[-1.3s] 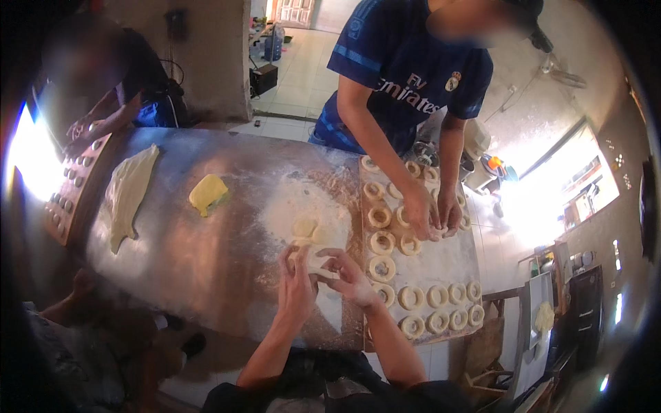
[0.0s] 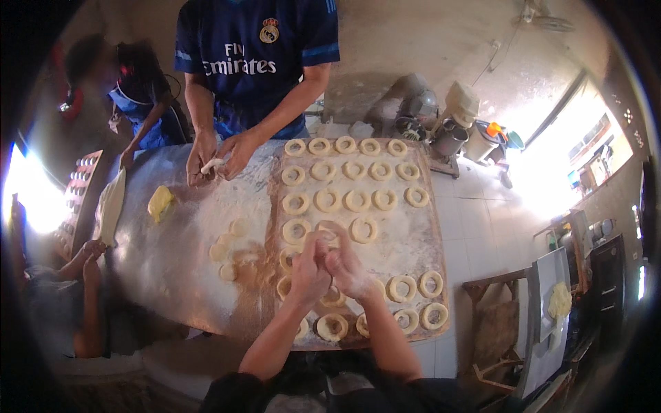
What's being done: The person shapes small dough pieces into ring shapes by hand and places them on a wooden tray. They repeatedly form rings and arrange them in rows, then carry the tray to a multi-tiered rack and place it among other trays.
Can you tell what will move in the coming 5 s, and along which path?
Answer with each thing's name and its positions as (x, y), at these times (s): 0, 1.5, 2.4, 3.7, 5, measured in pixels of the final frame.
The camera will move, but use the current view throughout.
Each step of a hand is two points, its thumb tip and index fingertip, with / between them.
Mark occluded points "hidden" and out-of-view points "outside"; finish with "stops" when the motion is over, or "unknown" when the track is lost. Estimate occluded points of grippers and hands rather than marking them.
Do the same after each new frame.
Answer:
pale dough ring: (330, 240) (330, 261) stops
pale dough ring: hidden (249, 271) (204, 270) (374, 251) (364, 256)
left hand: (319, 242)/(324, 238) (255, 279)/(243, 255) (208, 275)/(200, 258) (362, 234)/(361, 230) (264, 261)/(251, 244)
right hand: (333, 249)/(326, 227) (255, 270)/(257, 254) (206, 254)/(216, 228) (384, 243)/(373, 223) (265, 252)/(264, 237)

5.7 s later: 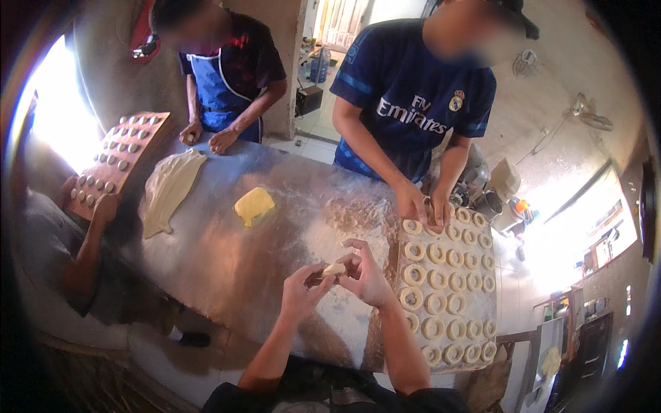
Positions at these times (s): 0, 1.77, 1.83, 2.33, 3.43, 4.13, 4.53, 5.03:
floured wooden tray of dough rings: (450, 283) (450, 283) (450, 283) (450, 283) (450, 283) (446, 281) (451, 282) (508, 301)
pale dough ring: (334, 271) (518, 308) (519, 305) (527, 295) (501, 302) (501, 308) (501, 308) hidden
left hand: (329, 279)/(326, 268) (491, 301)/(488, 300) (494, 300)/(490, 298) (507, 290)/(503, 287) (478, 306)/(478, 281) (387, 327)/(363, 326) (368, 328)/(360, 323) (453, 377)/(449, 365)
right hand: (339, 274)/(343, 248) (501, 305)/(497, 290) (504, 304)/(502, 290) (519, 295)/(512, 284) (488, 305)/(500, 286) (501, 324)/(482, 334) (513, 327)/(488, 331) (545, 351)/(525, 347)

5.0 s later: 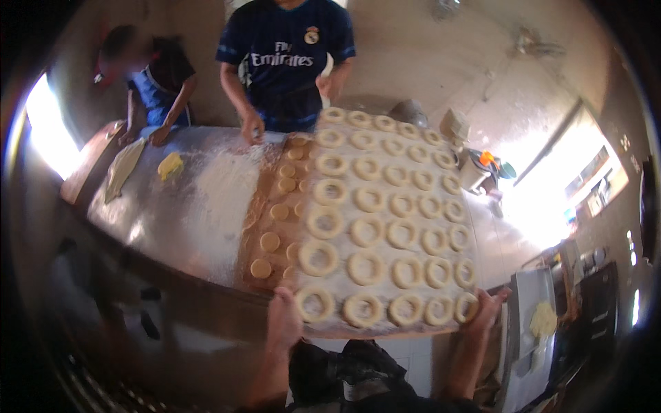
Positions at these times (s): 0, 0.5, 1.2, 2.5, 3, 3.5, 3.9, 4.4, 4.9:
floured wooden tray of dough rings: (393, 210) (521, 190) (601, 176) outside outside outside outside outside outside
left hand: (280, 285)/(305, 285) (535, 315)/(530, 274) (604, 334)/(625, 297) (490, 398)/(478, 393) (463, 410)/(455, 405) outside outside outside outside
right hand: (503, 290)/(469, 287) (594, 238)/(574, 240) (609, 223)/(585, 222) (409, 307)/(401, 325) (346, 386)/(353, 383) outside outside outside outside

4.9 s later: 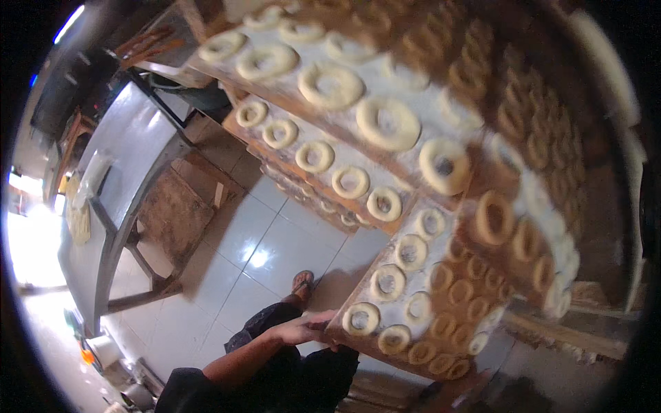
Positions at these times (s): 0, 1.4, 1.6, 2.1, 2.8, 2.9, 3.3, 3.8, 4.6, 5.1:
floured wooden tray of dough rings: (434, 289) (441, 271) (439, 270) (439, 269) (440, 275) (438, 275) (451, 257) (449, 257) (450, 246) (436, 262)
orange-edged wooden tray of dough rings: (315, 160) (315, 160) (355, 155) (355, 150) (356, 169) (352, 172) (352, 172) (352, 172) (352, 183) (328, 196)
left hand: (330, 341)/(350, 318) (322, 189)/(333, 177) (325, 188)/(332, 179) (324, 174)/(330, 169) (317, 207)/(326, 195) (327, 256)/(335, 230) (369, 287)/(385, 266) (390, 251)/(396, 256) (330, 213)/(332, 202) (331, 210)/(333, 199)
right hand: (484, 371)/(474, 360) (404, 370)/(419, 351) (404, 374)/(418, 356) (405, 372)/(419, 354) (413, 370)/(426, 355) (413, 367)/(425, 351) (451, 327)/(462, 311) (464, 299)/(477, 282) (466, 288)/(484, 270) (464, 295)/(482, 277)

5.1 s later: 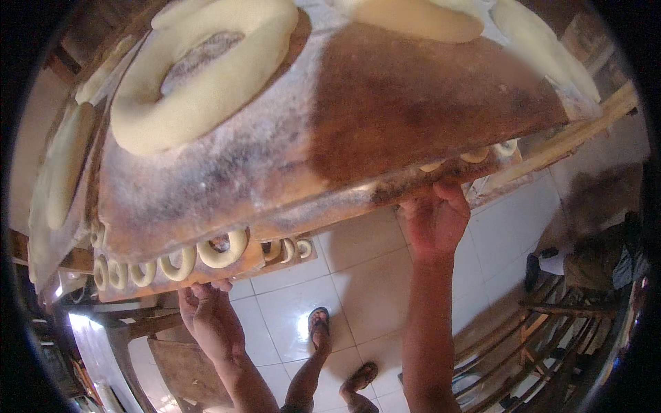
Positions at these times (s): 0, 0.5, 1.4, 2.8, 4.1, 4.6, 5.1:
left hand: (196, 277)/(195, 262) (237, 305)/(233, 280) unknown
right hand: (445, 192)/(440, 149) (429, 337)/(417, 300) unknown

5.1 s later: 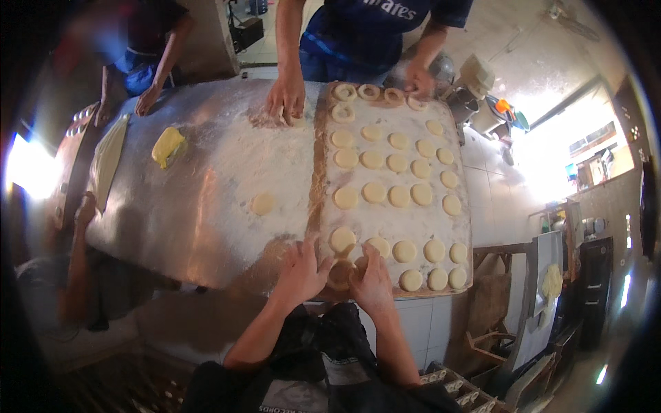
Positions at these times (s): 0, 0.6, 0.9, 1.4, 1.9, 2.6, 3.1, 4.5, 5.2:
pale dough ring: (343, 240) (324, 194) (296, 184) (293, 198) (329, 232) (362, 216) (358, 214) (340, 234) (340, 234)
small round dough piece: hidden hidden hidden hidden hidden hidden hidden (412, 279) (311, 193)
left hand: (330, 259)/(314, 237) (306, 213)/(303, 202) (273, 204)/(268, 191) (292, 210)/(288, 193) (306, 224)/(292, 198) (351, 213)/(355, 208) (351, 205)/(349, 199) (401, 259)/(397, 242) (276, 181)/(271, 170)
right hand: (353, 269)/(368, 246) (329, 196)/(333, 179) (297, 184)/(302, 178) (300, 185)/(311, 157) (361, 205)/(348, 183) (391, 212)/(376, 193) (374, 206)/(362, 187) (415, 284)/(424, 275) (319, 195)/(314, 183)

